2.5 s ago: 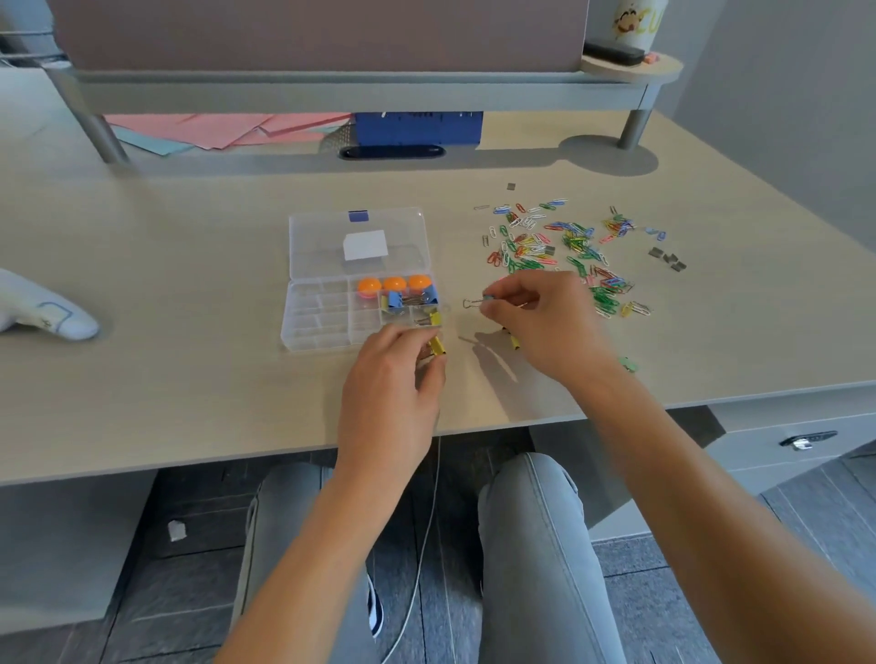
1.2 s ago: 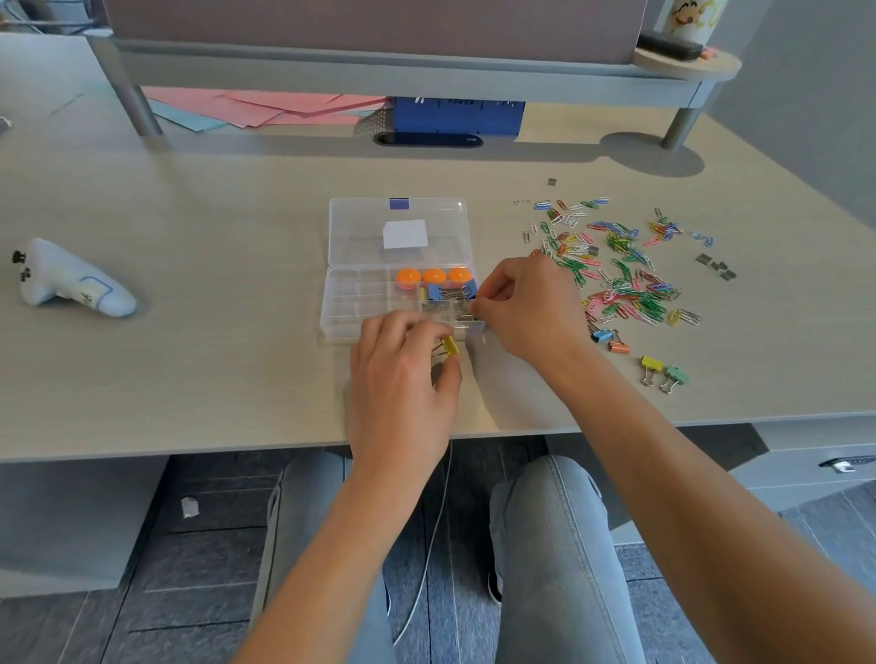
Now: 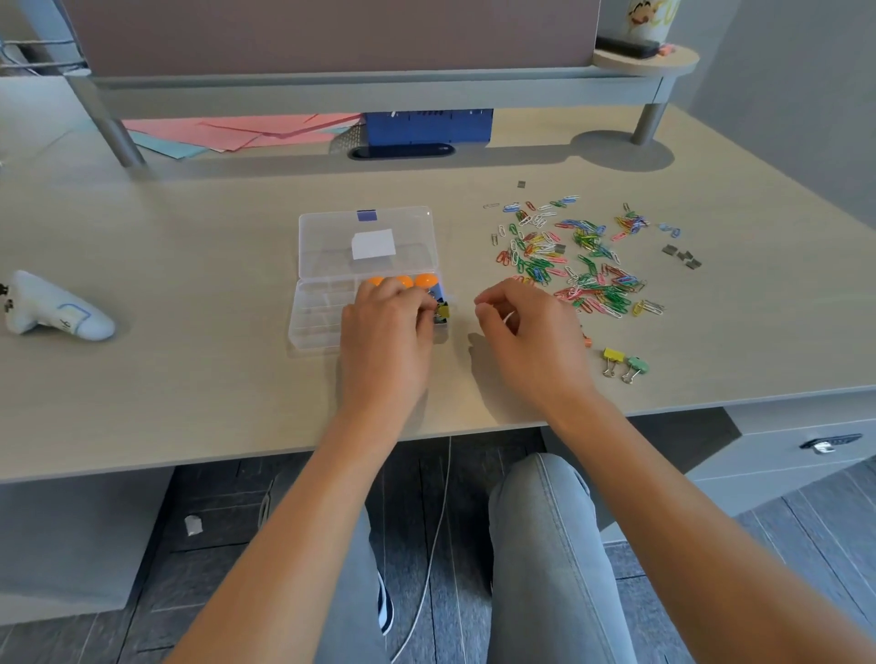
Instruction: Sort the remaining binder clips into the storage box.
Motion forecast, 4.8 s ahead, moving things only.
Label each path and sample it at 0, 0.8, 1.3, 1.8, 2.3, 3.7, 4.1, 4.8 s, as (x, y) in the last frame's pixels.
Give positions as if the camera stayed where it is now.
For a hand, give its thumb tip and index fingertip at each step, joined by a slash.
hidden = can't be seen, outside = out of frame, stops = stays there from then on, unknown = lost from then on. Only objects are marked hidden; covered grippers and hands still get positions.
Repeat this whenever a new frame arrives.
left hand: (425, 314)/(432, 309) (420, 316)/(429, 311) (409, 340)/(411, 309) (409, 344)/(407, 316) (403, 342)/(407, 322) (435, 355)/(408, 302) (434, 357)/(415, 302) (436, 356)/(414, 298)
right hand: (488, 302)/(479, 306) (447, 312)/(443, 306) (448, 314)/(442, 313) (467, 304)/(452, 307) (463, 300)/(446, 304) (446, 304)/(444, 306) stops

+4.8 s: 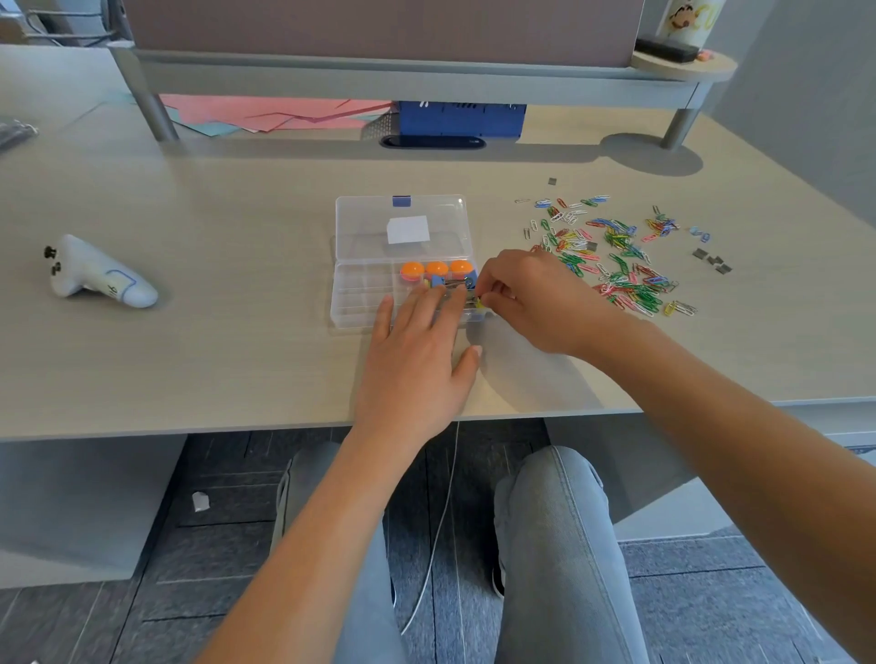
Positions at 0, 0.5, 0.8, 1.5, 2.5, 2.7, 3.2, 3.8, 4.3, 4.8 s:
yellow binder clip: (474, 300) (471, 300) (474, 307) (555, 333) (546, 357) (526, 361) (466, 363) (442, 354) (435, 360) (434, 360)
green binder clip: (671, 362) (671, 362) (671, 362) hidden (665, 353) (629, 335) (486, 286) (438, 305) stops
left hand: (475, 341)/(455, 284) (474, 339)/(456, 288) (475, 340)/(450, 288) (535, 356)/(518, 301) (551, 356)/(542, 349) (537, 361)/(530, 344) (462, 369)/(461, 350) (434, 365)/(435, 356) stops
right hand: (488, 290)/(482, 296) (488, 298)/(481, 308) (504, 311)/(482, 301) (602, 316)/(586, 311) (665, 353)/(667, 342) (625, 330)/(630, 320) (489, 283)/(496, 277) (445, 290)/(450, 293) (445, 299)/(447, 298) (449, 301)/(447, 297)

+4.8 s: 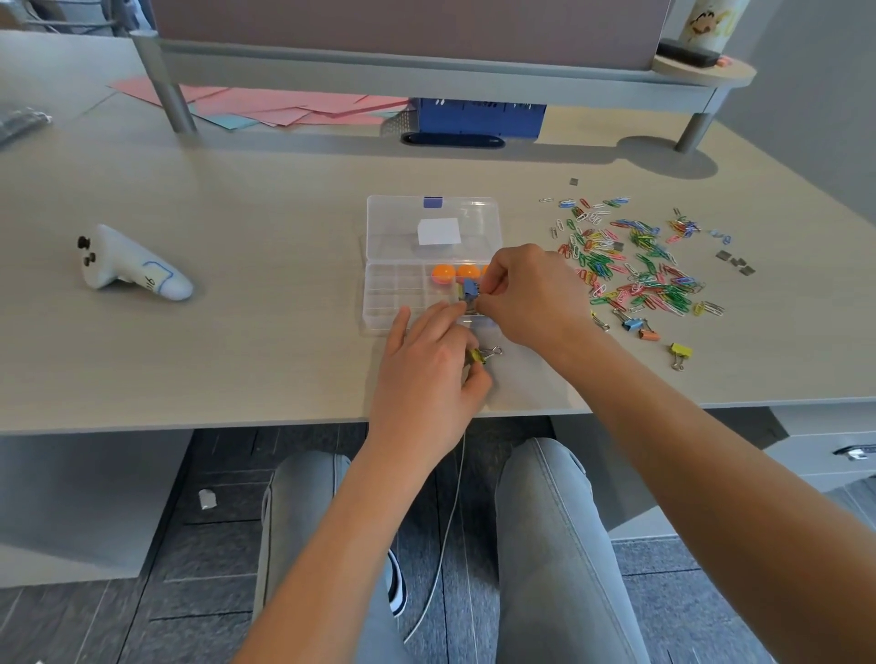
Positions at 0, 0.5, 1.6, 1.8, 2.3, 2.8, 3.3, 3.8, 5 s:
yellow binder clip: (476, 356) (481, 348) hidden hidden (465, 309) stops
yellow binder clip: (601, 323) hidden (561, 323) (552, 302) (482, 291) (475, 303) (476, 305) (477, 309) hidden
green binder clip: (474, 305) (504, 306) stops
left hand: (472, 363)/(471, 354) (475, 354)/(475, 343) (466, 330)/(467, 311) (469, 334)/(466, 306) (450, 341)/(437, 304) (456, 342)/(452, 301) (458, 342)/(453, 302) (459, 341)/(455, 309) (612, 343)/(629, 321)
right hand: (486, 297)/(486, 293) (540, 285)/(534, 285) (569, 325)/(564, 312) (552, 302)/(547, 284) (481, 289)/(481, 283) (484, 299)/(480, 291) (489, 300)/(482, 294) (497, 305)/(482, 301) (686, 350)/(686, 341)

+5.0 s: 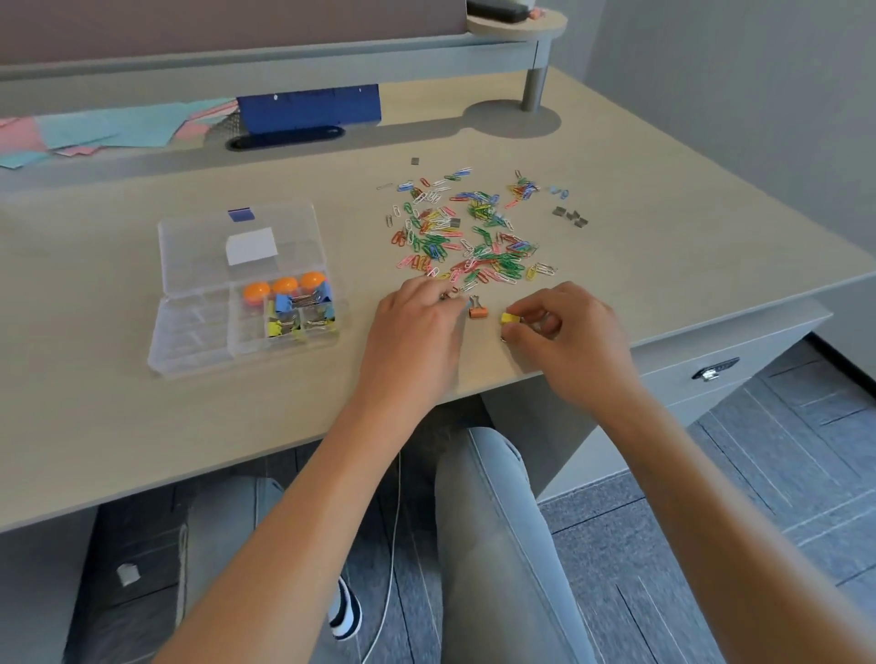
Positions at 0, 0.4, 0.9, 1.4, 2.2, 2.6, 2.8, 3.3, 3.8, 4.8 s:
yellow binder clip: (511, 319) (493, 313) (371, 307) (248, 319) (258, 330) (255, 332) (273, 327) stops
light blue binder clip: (453, 296) (434, 347) (340, 377) (251, 397) (243, 388) (245, 383) (237, 359) (253, 328) stops
orange binder clip: (478, 312) (478, 312) (478, 312) (478, 312) (478, 312) (478, 312) (478, 312) (476, 311) (401, 330) (250, 315)
left hand: (443, 329)/(458, 301) (429, 347)/(432, 336) (348, 374)/(343, 372) (262, 394)/(252, 373) (246, 392)/(236, 387) (242, 391)/(237, 384) (233, 368)/(229, 356) (255, 329)/(255, 317) (238, 337)/(237, 317) (217, 373)/(200, 339)
right hand: (508, 321)/(510, 311) (489, 311)/(494, 302) (370, 301)/(375, 292) (240, 311)/(250, 308) (259, 317)/(256, 317) (259, 315)/(253, 315) (282, 296)/(279, 304) (456, 313)/(483, 293) (397, 327)/(401, 317) (252, 314)/(252, 306)

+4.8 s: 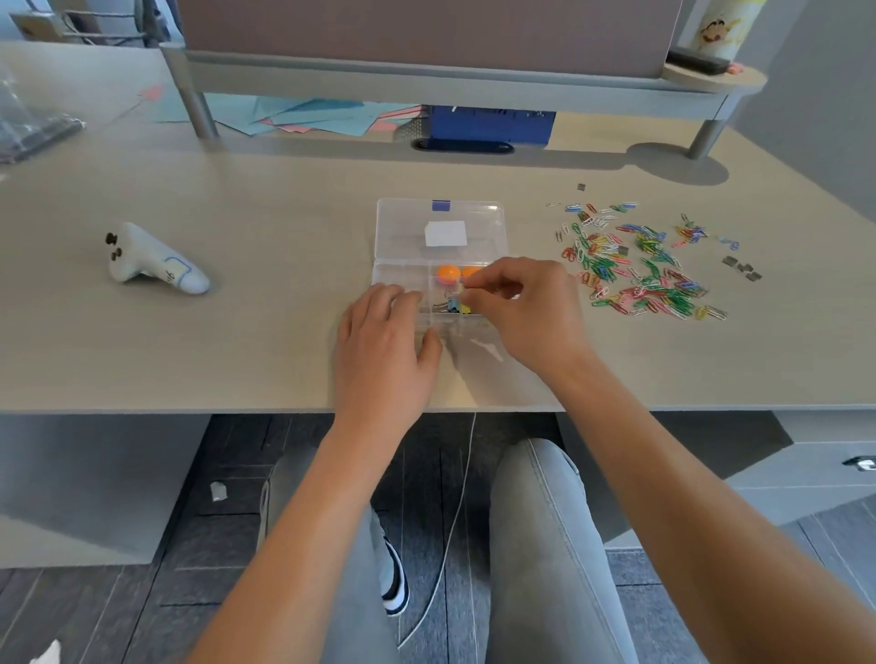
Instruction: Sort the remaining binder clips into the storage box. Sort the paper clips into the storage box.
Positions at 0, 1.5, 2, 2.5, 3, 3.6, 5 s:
left hand: (423, 333)/(411, 302) (436, 337)/(421, 296) (435, 331)/(426, 286) (565, 323)/(560, 288) (637, 236)/(628, 236) (637, 215)/(632, 218) (557, 203)/(554, 213)
right hand: (467, 291)/(469, 284) (467, 313)/(457, 292) (505, 321)/(504, 299) (632, 329)/(635, 317) (695, 264)/(689, 256) (645, 243)/(645, 236) (589, 181)/(587, 173)

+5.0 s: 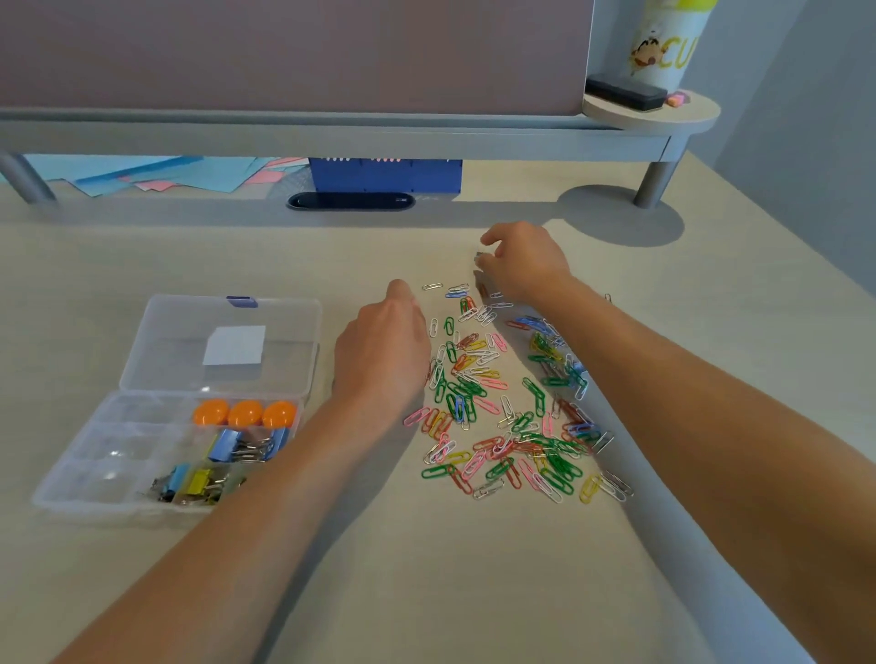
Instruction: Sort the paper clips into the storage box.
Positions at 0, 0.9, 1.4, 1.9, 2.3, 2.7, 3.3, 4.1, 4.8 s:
bunch of gray staple strips: hidden hidden (681, 393) (740, 383) (733, 363) hidden hidden hidden hidden
small gray staple strip: hidden hidden hidden hidden (573, 316) hidden hidden (556, 354) hidden
left hand: (405, 301)/(407, 311) (536, 335)/(551, 333) (636, 349)/(648, 367) (658, 353)/(651, 356) (579, 291)/(597, 304) (603, 363)/(586, 355) (616, 338)/(616, 342) (563, 350)/(583, 332) (189, 391)/(199, 354)
right hand: (480, 253)/(485, 238) (659, 310)/(645, 333) (690, 407)/(707, 400) (756, 379)/(742, 383) (746, 334)/(726, 339) (665, 378)/(691, 385) (719, 342)/(707, 366) (656, 331)/(657, 337) (344, 402)/(340, 441)

